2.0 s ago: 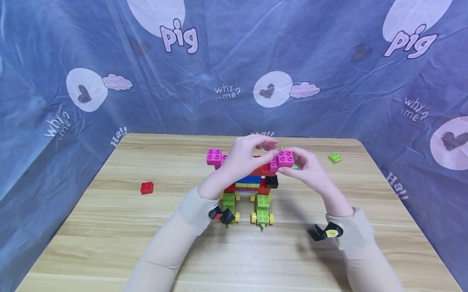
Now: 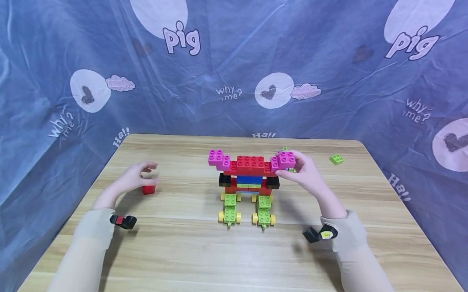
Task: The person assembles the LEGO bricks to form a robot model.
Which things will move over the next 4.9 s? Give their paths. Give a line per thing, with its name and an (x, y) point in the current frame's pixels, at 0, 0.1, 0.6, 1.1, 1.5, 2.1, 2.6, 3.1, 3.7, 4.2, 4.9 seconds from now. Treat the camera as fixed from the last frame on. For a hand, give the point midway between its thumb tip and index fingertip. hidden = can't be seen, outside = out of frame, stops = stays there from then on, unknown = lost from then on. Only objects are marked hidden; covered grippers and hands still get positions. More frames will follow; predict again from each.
red square brick: (148, 190) (148, 190) (149, 187) (149, 188) (151, 186) (169, 168) (188, 142) (214, 137) (250, 149) (254, 151) (253, 152)
left hand: (159, 174) (158, 178) (154, 189) (153, 191) (155, 189) (171, 170) (189, 144) (217, 139) (252, 149) (258, 151) (254, 151)
right hand: (283, 164) (283, 164) (283, 164) (283, 164) (283, 165) (284, 164) (283, 158) (279, 148) (265, 146) (262, 152) (260, 153)

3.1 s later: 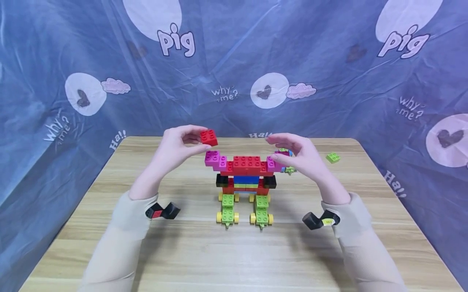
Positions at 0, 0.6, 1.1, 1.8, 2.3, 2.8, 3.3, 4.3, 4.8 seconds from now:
red square brick: (208, 137) (244, 148) (249, 151) (247, 152) (246, 155) stops
left hand: (213, 140) (248, 149) (254, 151) (250, 151) (250, 155) stops
right hand: (275, 147) (261, 146) (258, 152) (256, 152) (256, 157) stops

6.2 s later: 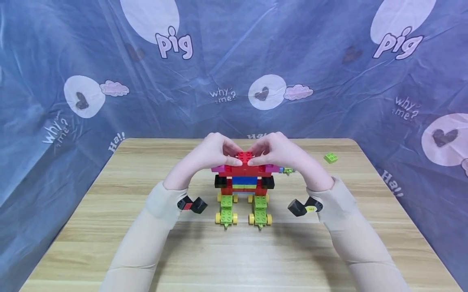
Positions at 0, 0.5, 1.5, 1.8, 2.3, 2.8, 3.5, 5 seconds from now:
right hand: (253, 160) (257, 149) (321, 129) (329, 140) (336, 146) (337, 149) (338, 155) (332, 156)

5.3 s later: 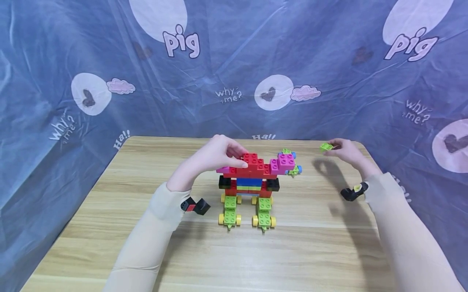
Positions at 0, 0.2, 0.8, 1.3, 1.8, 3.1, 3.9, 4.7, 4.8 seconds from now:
lime green square brick: (327, 147) (318, 141) (294, 128) (274, 134) (261, 144) (252, 154) stops
right hand: (331, 148) (324, 141) (298, 129) (277, 136) (265, 146) (255, 155) stops

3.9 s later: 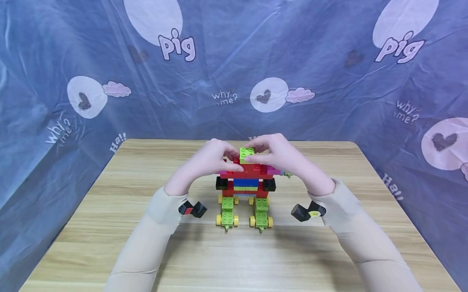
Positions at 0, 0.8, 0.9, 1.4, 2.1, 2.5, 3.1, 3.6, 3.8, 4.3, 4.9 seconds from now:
right hand: (249, 155) (249, 156) (248, 156) (248, 156) (248, 156) (248, 156) (248, 155) (253, 146) (262, 138) (288, 126) (297, 145)

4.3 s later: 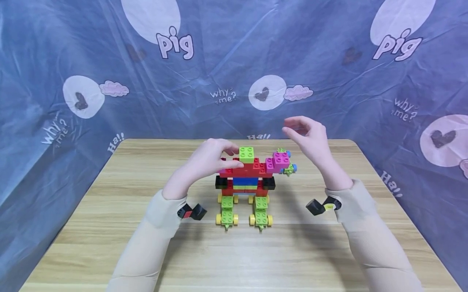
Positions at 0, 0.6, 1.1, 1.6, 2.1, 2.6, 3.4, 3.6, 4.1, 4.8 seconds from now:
right hand: (289, 125) (296, 144) (295, 156) (293, 160) (292, 160) (292, 160) (290, 160) (291, 162) stops

